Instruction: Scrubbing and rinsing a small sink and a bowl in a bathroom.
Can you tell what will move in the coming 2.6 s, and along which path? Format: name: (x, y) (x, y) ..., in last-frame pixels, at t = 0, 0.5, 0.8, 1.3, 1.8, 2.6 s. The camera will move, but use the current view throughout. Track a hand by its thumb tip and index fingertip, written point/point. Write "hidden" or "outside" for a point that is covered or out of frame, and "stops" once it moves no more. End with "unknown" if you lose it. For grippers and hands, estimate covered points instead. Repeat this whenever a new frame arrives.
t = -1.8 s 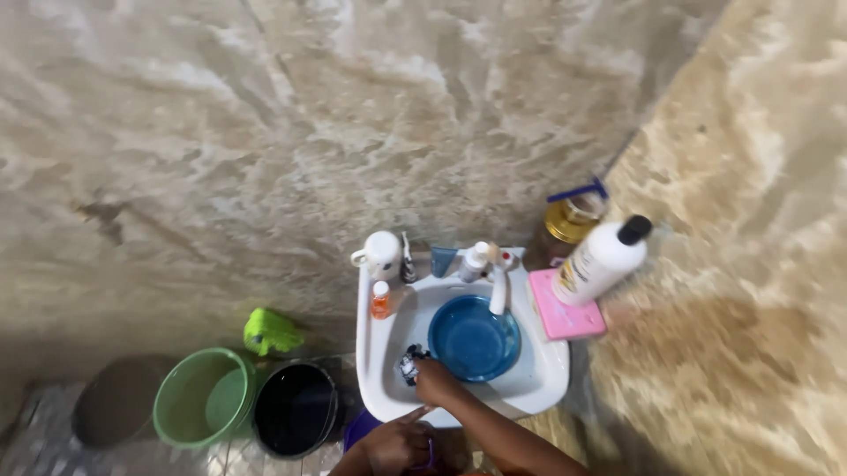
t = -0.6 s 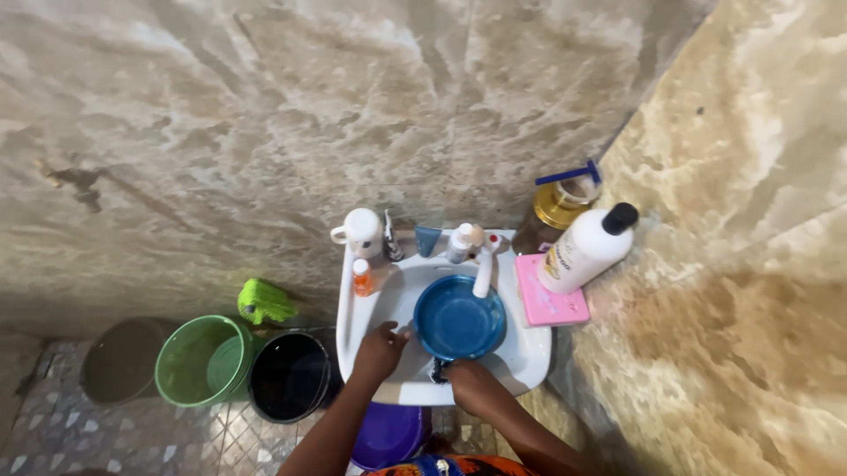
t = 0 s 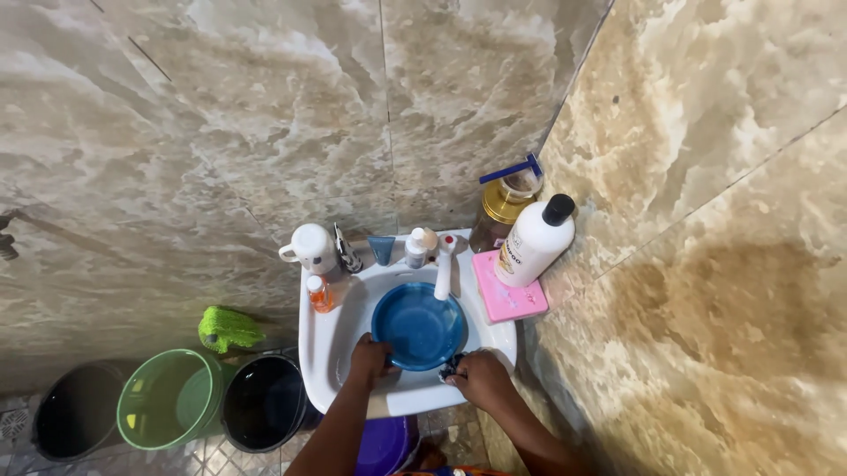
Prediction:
blue plastic bowl: (418, 327) (390, 340) (361, 350) (337, 369) (340, 373) (293, 408)
dark scrubbing cloth: (450, 369) (445, 362) hidden hidden hidden (354, 357)
left hand: (389, 345)/(385, 340) (364, 372)/(358, 353) (334, 389)/(328, 373) (312, 413)/(296, 412) (312, 419)/(303, 408) (271, 467)/(262, 430)
right hand: (447, 382)/(461, 379) (455, 366)/(444, 362) (382, 383)/(375, 379) (381, 390)/(377, 385) (382, 376)/(384, 369) (345, 364)/(347, 358)

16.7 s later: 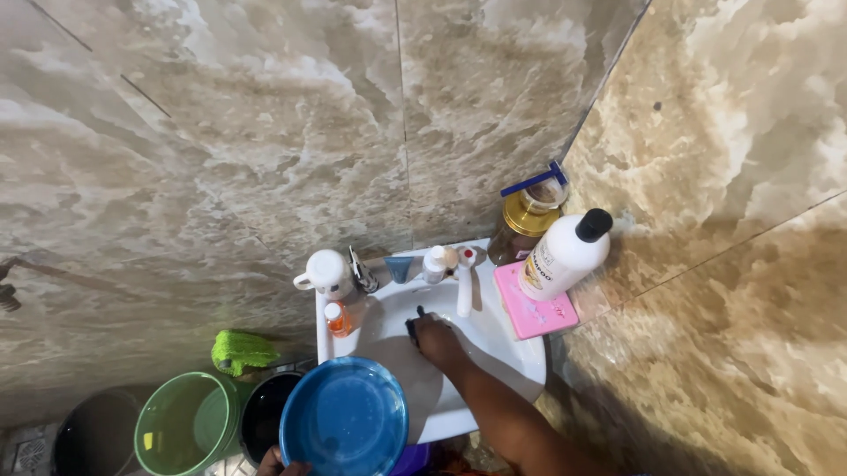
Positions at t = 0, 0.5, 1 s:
blue plastic bowl: (344, 419) (349, 413) (337, 403)
dark scrubbing cloth: (414, 328) (424, 339) (437, 344)
left hand: (303, 453)/(293, 453) (307, 446)/(297, 444) (299, 443)/(289, 435)
right hand: (415, 332)/(419, 329) (429, 351)/(424, 336) (424, 371)/(431, 370)

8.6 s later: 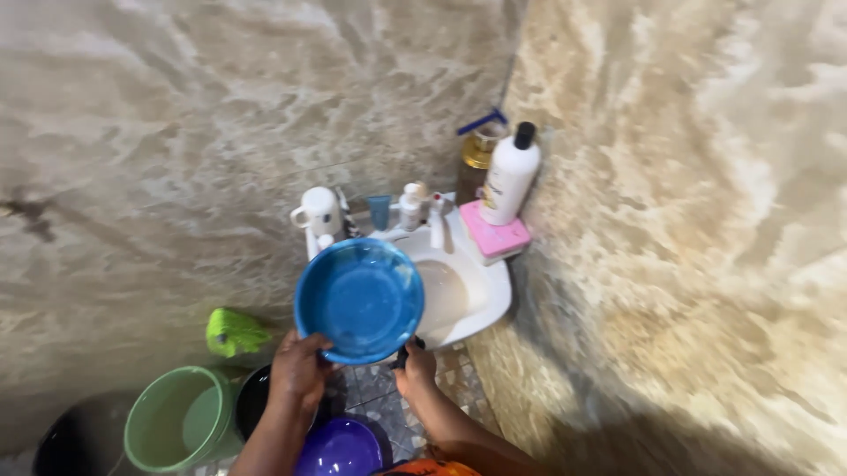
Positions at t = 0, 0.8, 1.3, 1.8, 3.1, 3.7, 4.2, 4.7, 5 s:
blue plastic bowl: (359, 301) (377, 318) (380, 306) (376, 307) (381, 308) (383, 310) (381, 324) stops
dark scrubbing cloth: (405, 354) (480, 311) (491, 271) (507, 281) (489, 294) (446, 324) (423, 283) (430, 307) hidden
left hand: (327, 340)/(319, 334) (349, 349)/(344, 342) (363, 341)/(357, 328) (362, 343)/(356, 332) (367, 345)/(362, 337) (368, 345)/(363, 342) (365, 358)/(362, 351) stops
right hand: (409, 337)/(407, 337) (477, 299)/(505, 300) (480, 273)/(500, 260) (499, 268)/(505, 263) (482, 304)/(482, 293) (453, 327)/(446, 327) (427, 265)/(418, 281) (431, 312)/(435, 313) (410, 315)/(404, 314)

